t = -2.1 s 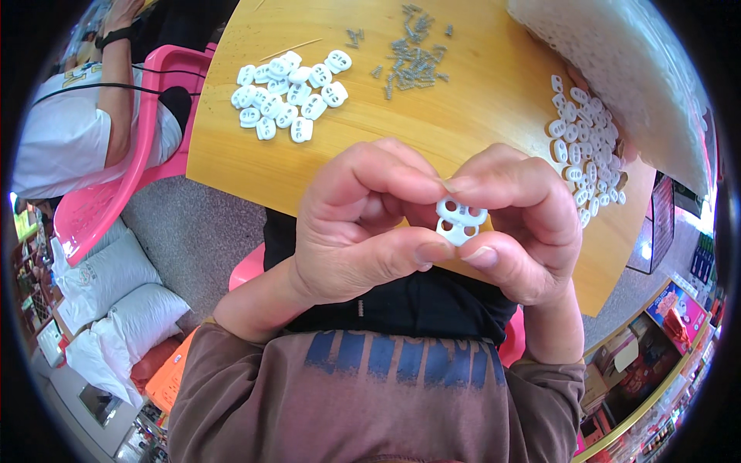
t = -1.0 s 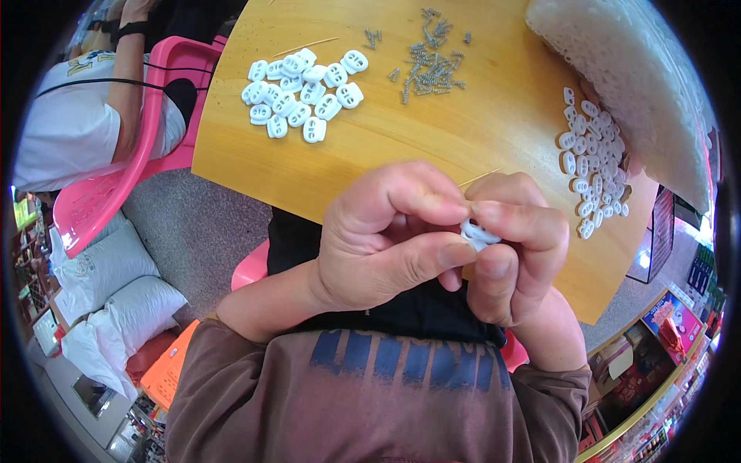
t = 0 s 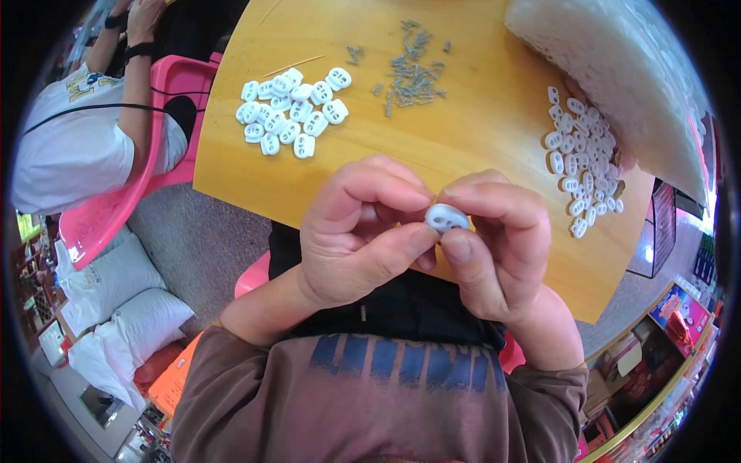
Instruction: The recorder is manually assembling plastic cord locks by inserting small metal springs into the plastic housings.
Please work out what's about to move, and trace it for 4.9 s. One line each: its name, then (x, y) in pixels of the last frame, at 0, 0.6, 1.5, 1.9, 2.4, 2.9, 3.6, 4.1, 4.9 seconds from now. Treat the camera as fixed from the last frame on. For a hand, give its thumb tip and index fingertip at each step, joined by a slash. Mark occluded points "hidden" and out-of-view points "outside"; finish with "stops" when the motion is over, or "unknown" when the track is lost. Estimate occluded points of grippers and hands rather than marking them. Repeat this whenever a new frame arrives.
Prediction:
white two-hole cord lock: (447, 219) (441, 211) (439, 198) (437, 196) (432, 200) (432, 201) (436, 186) (300, 111) hidden
left hand: (427, 239)/(416, 197) (420, 228)/(413, 189) (407, 208)/(415, 178) (411, 204)/(413, 167) (405, 203)/(407, 167) (405, 203)/(409, 169) (428, 212)/(432, 164) (296, 127)/(296, 101) (379, 117)/(383, 103)
right hand: (449, 245)/(456, 198) (469, 222)/(453, 190) (475, 200)/(454, 177) (463, 211)/(453, 174) (453, 219)/(431, 158) (458, 219)/(429, 158) (459, 198)/(444, 143) (418, 270)/(408, 265) (409, 297)/(399, 288)

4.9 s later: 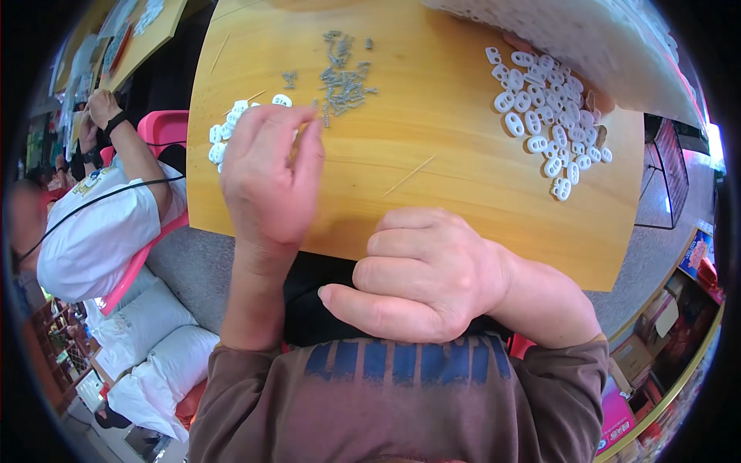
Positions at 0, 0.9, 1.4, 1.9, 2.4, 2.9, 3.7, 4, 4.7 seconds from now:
white cord lock plunger: hidden (558, 179) (558, 179) (551, 197) (553, 207) (528, 214) (475, 206) (414, 206) hidden
white oval cord lock housing: hidden hidden hidden hidden hidden (563, 206) (553, 167) hidden hidden
left hand: (315, 132)/(313, 118) (347, 151)/(348, 124) (368, 143)/(370, 119) (382, 125)/(386, 105) (482, 209)/(503, 195) (495, 206)/(506, 187) (465, 217)/(480, 198) (409, 215)/(414, 195) (414, 233)/(415, 214)
right hand: (365, 294)/(343, 286) (544, 209)/(547, 198) (585, 206)/(589, 196) (562, 210)/(570, 202) (558, 217)/(569, 208) (569, 215)/(577, 202) (550, 195)/(556, 182) (448, 80)/(433, 52) (352, 108)/(315, 100)

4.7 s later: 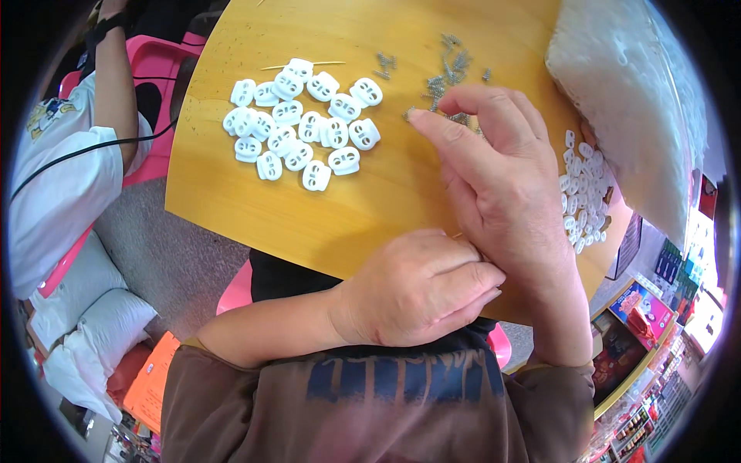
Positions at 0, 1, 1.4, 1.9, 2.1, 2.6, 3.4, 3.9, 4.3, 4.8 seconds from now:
right hand: (461, 146)/(434, 121) (469, 160)/(450, 132) (456, 167)/(443, 131) (452, 155)/(450, 143) (450, 154)/(450, 145) (453, 166)/(447, 158) (455, 163)/(440, 146) (454, 105)/(445, 94) (448, 109)/(449, 108) (476, 91)/(483, 86)

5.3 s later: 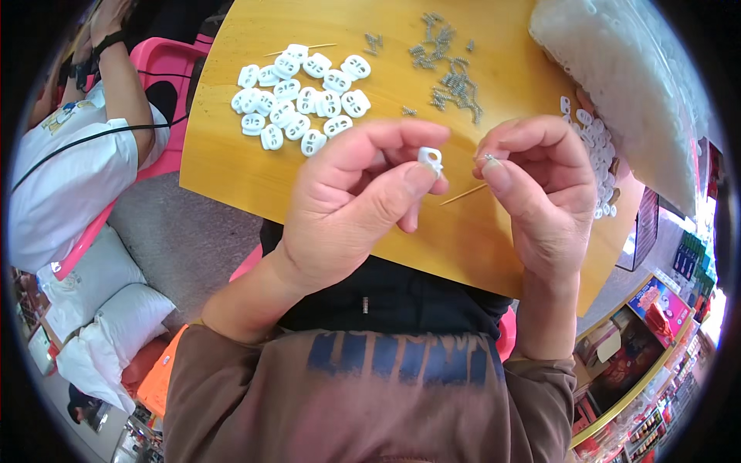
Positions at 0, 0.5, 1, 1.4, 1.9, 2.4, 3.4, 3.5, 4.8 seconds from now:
white cord lock plunger: (431, 161) (439, 175) (439, 178) (438, 182) (435, 181) (438, 175) (437, 189) (436, 188) (417, 161)
small metal spring: (486, 157) (465, 182) (455, 188) (451, 188) (452, 182) (453, 176) hidden hidden (432, 166)
left hand: (420, 174)/(437, 136) (429, 198)/(439, 146) (428, 205)/(442, 151) (425, 205)/(436, 157) (423, 198)/(444, 151) (423, 197)/(440, 146) (423, 198)/(449, 158) (423, 198)/(448, 158) (408, 180)/(418, 134)
right hand: (495, 164)/(509, 145) (491, 176)/(488, 160) (478, 182)/(476, 164) (469, 182)/(468, 162) (459, 183)/(460, 159) (473, 177)/(465, 152) (457, 184)/(455, 183) (458, 185)/(455, 182) (571, 177)/(578, 165)

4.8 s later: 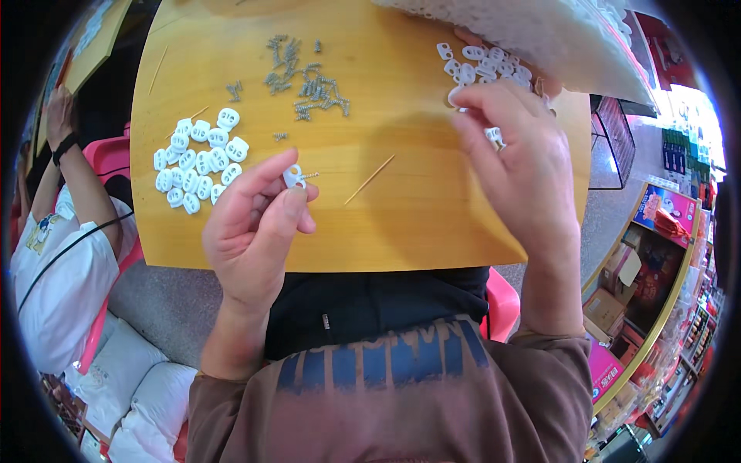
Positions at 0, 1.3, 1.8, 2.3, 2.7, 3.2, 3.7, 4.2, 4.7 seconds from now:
white cord lock plunger: (294, 177) (309, 211) (316, 216) (322, 215) (322, 208) (328, 203) (331, 207) (326, 212) (327, 216)
small metal spring: (310, 175) (330, 210) (337, 216) (340, 216) (336, 205) hidden hidden hidden hidden
white oval cord lock housing: (459, 100) (400, 212) (361, 214) (352, 216) (347, 202) (341, 197) stops
left hand: (292, 197)/(286, 153) (302, 232)/(299, 181) (307, 237)/(301, 185) (312, 235)/(308, 185) (314, 233)/(308, 183) (323, 227)/(314, 178) (330, 228)/(323, 179) (334, 230)/(316, 183) (336, 235)/(313, 189)
right hand: (469, 120)/(472, 104) (420, 210)/(404, 179) (379, 203)/(359, 184) (369, 203)/(349, 187) (358, 199)/(355, 170) (355, 187)/(353, 175) (356, 184)/(347, 173) (355, 212)/(338, 178) (351, 213)/(339, 180)

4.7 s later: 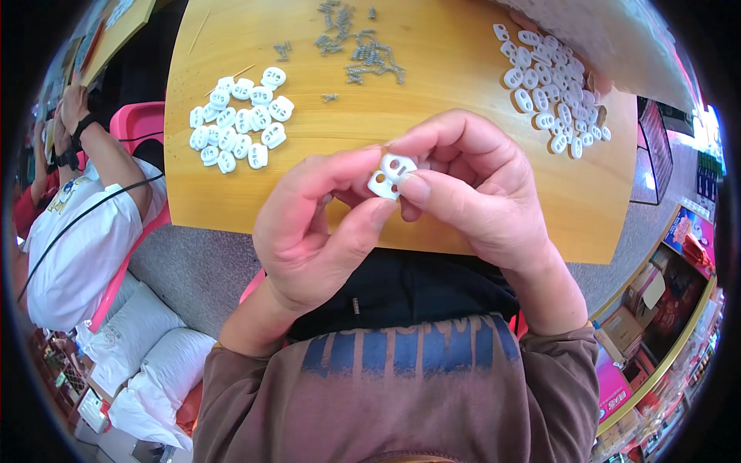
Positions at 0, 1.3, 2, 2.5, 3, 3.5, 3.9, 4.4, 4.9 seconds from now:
white cord lock plunger: (383, 186) (376, 189) (385, 194) (392, 199) (395, 208) (391, 220) (394, 230) (395, 229) (390, 225)
white oval cord lock housing: (398, 168) (390, 176) (396, 174) (399, 178) (401, 188) (400, 202) (400, 213) (398, 216) (394, 208)
left hand: (390, 210)/(373, 153) (376, 210)/(350, 178) (379, 213)/(359, 180) (383, 214)/(367, 149) (387, 222)/(382, 153) (386, 232)/(389, 173) (384, 244)/(385, 190) (383, 239)/(381, 194) (383, 238)/(379, 181)
right hand: (414, 184)/(402, 147) (410, 191)/(401, 163) (418, 191)/(406, 160) (421, 190)/(405, 157) (412, 234)/(406, 178) (412, 241)/(409, 193) (412, 245)/(406, 204) (410, 244)/(404, 208) (416, 238)/(403, 197)

